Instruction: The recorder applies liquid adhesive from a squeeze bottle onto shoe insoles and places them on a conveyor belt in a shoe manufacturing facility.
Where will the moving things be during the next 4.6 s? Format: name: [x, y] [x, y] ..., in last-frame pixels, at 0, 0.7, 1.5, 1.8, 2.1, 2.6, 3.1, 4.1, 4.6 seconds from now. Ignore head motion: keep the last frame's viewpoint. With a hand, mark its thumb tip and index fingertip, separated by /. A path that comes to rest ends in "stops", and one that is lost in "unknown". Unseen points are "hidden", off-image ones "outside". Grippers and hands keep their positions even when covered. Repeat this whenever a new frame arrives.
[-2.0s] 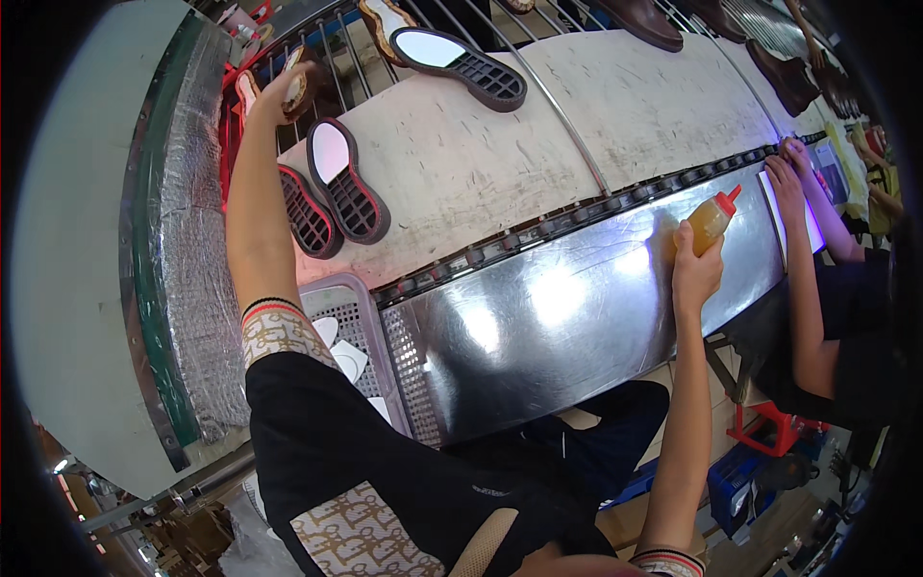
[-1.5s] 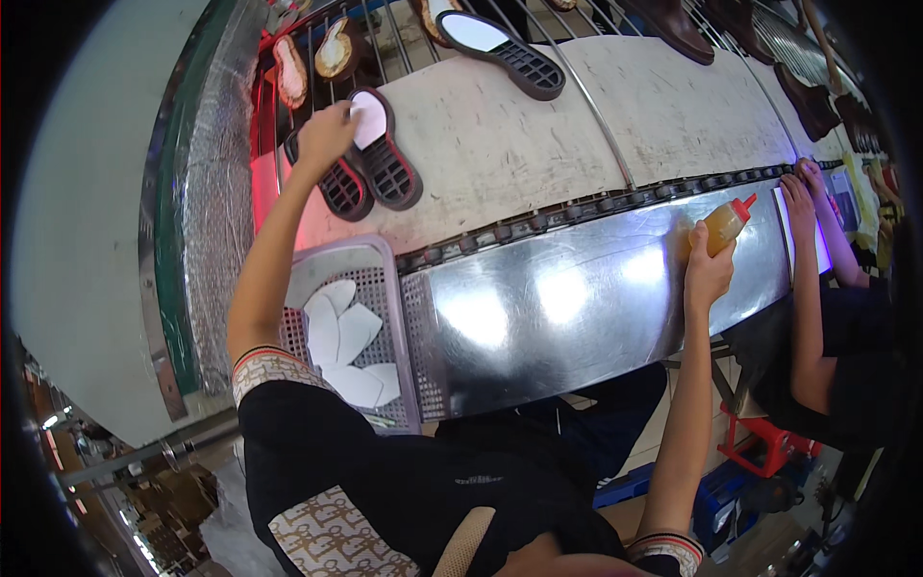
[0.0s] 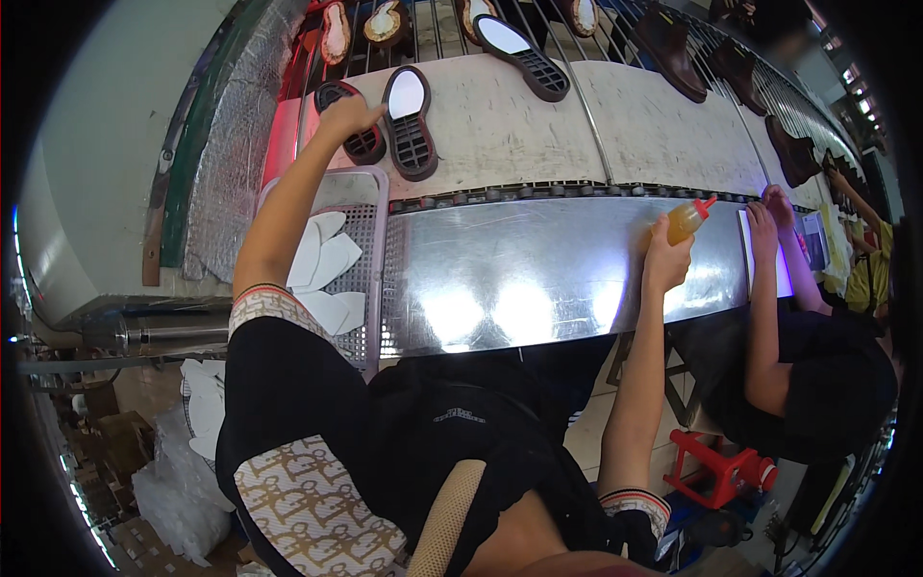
glue squeeze bottle with red cap: [685, 221] [673, 216] [680, 218] [682, 221] [694, 216] [693, 217] [692, 224] [675, 238] [692, 234]
black rubber shoe sole: [350, 123] [345, 113] [494, 230] [530, 240] stops
white insole pad: hidden hidden hidden hidden hidden [250, 428] [248, 467] [376, 348] [532, 209]
left hand: [386, 108]/[356, 108] [375, 121]/[353, 126] [508, 318]/[478, 277] [464, 416]/[476, 375] [220, 414]/[219, 414] [250, 414]/[235, 406] [254, 469]/[236, 462] [295, 345]/[288, 333] [503, 236]/[494, 201]
right hand: [663, 216]/[679, 231] [657, 212]/[671, 227] [661, 212]/[677, 220] [673, 207]/[683, 212] [679, 206]/[693, 214] [681, 206]/[692, 212] [676, 216]/[689, 216] [660, 237]/[678, 242] [673, 233]/[691, 236]

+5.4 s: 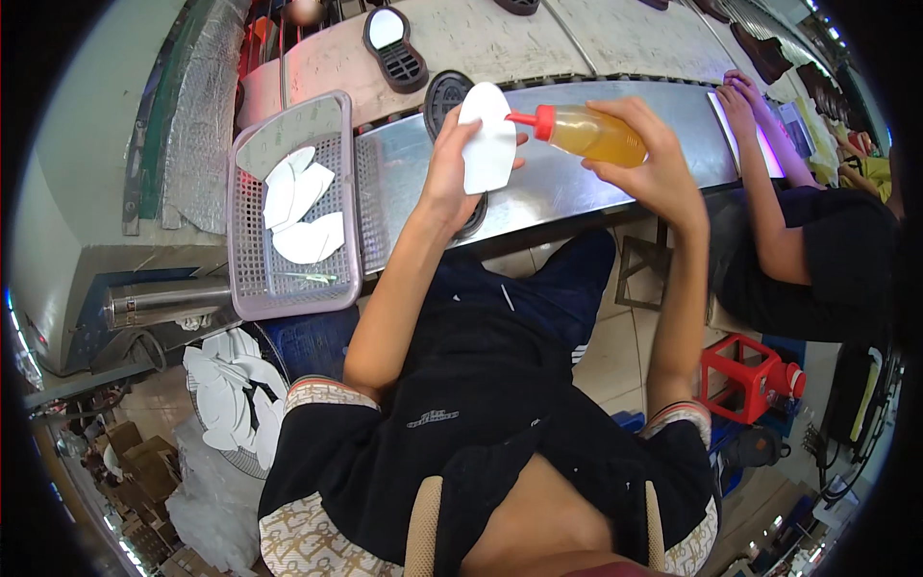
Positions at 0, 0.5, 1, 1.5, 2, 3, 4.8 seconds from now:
glue squeeze bottle with red cap: [588, 134] [529, 146] [631, 107] [619, 121] [622, 122] [619, 134] [653, 127]
black rubber shoe sole: [453, 144] [453, 144] [453, 144] [453, 144] [453, 144] [323, 24] outside
white insole pad: [487, 138] [489, 152] [451, 136] [456, 115] [456, 110] [315, 3] outside
left hand: [477, 122]/[493, 104] [456, 122]/[505, 121] [430, 108]/[429, 85] [471, 102]/[442, 90] [460, 140]/[444, 78] [350, 6]/[326, 8] [757, 521]/[778, 483]
right hand: [599, 162]/[597, 109] [550, 167]/[538, 119] [610, 100]/[617, 91] [596, 118]/[613, 111] [597, 118]/[613, 111] [596, 129]/[609, 127] [635, 134]/[663, 123]

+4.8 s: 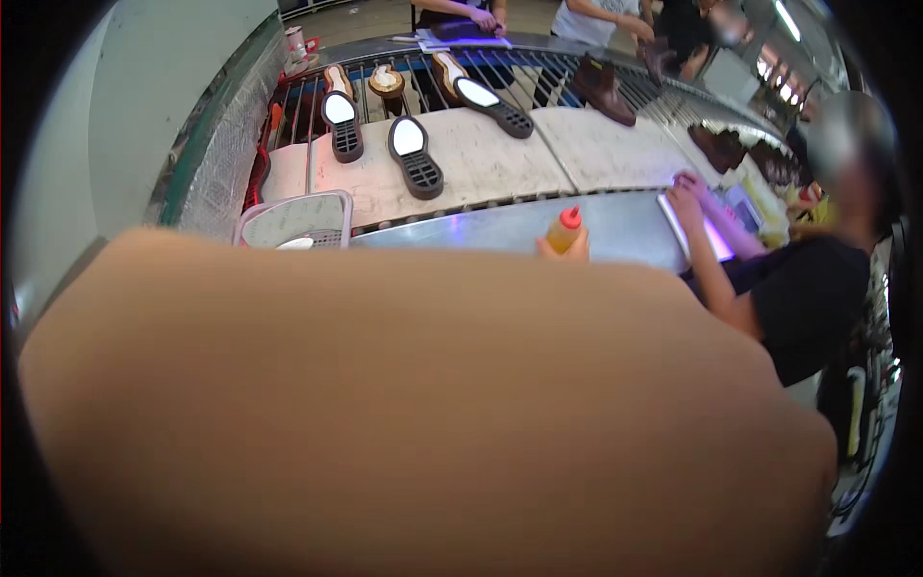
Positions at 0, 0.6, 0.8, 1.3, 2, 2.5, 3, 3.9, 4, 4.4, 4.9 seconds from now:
left hand: outside/[664, 542] [497, 332]/[495, 300] [500, 321]/[494, 290] unknown
right hand: [543, 241]/[571, 227] [741, 342]/[678, 286] unknown

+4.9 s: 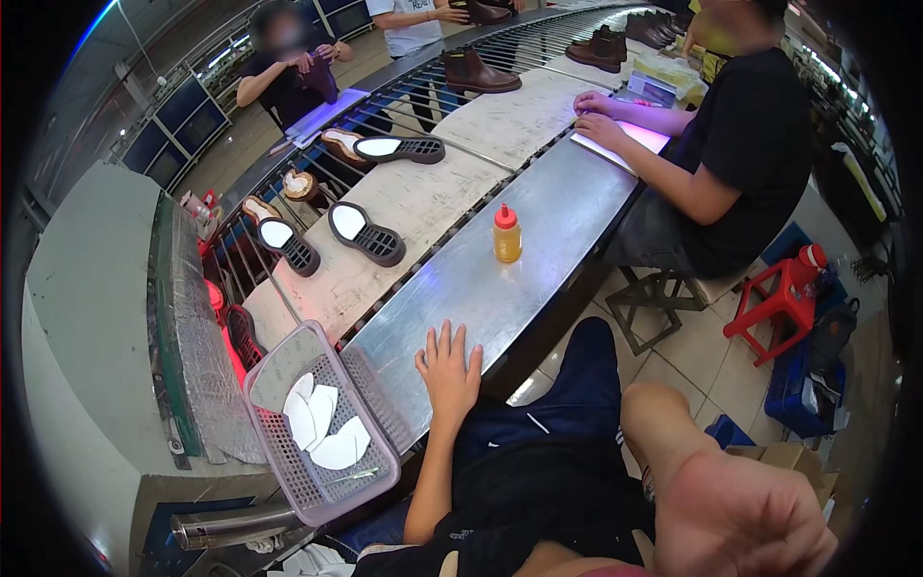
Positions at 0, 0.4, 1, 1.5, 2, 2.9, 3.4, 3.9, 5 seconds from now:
glue squeeze bottle with red cap: [506, 235] [506, 235] [501, 242] [491, 257] [485, 261] [479, 264] [475, 267] [472, 267] [466, 272]
left hand: [479, 349]/[461, 329] [432, 262]/[439, 258] [509, 267]/[487, 224] [512, 271]/[490, 243] [515, 277]/[494, 244] [509, 277]/[489, 248] [507, 278]/[489, 248] [506, 278]/[489, 252] [503, 281]/[484, 259]

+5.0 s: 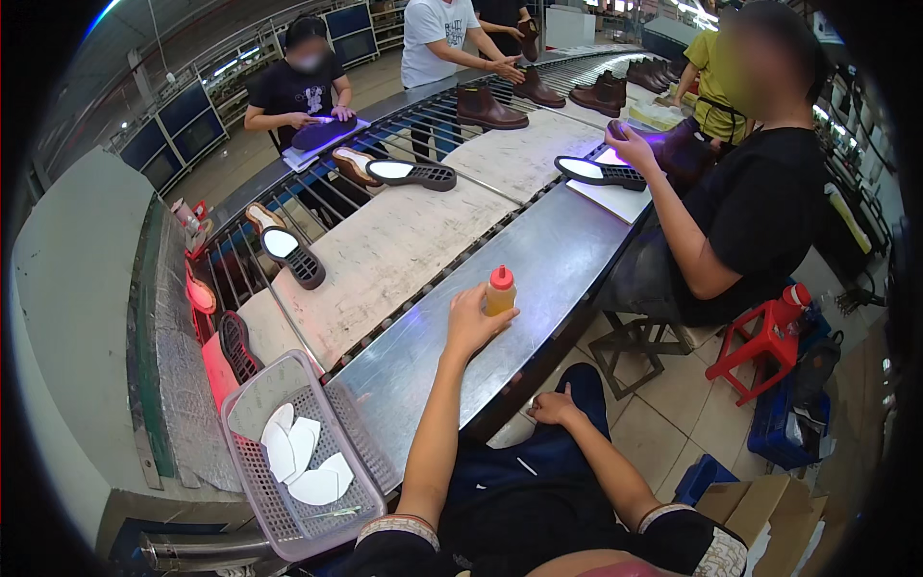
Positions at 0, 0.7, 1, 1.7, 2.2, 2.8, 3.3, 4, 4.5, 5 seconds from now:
glue squeeze bottle with red cap: [499, 293] [496, 294] [495, 294] [491, 298] [487, 299] [486, 300] [483, 301] stops
left hand: [516, 313]/[498, 290] [513, 316]/[495, 291] [510, 314]/[493, 292] [508, 317]/[491, 298] [505, 319]/[487, 300] [503, 321]/[485, 301] [501, 321]/[482, 302] [497, 323]/[479, 304] stops

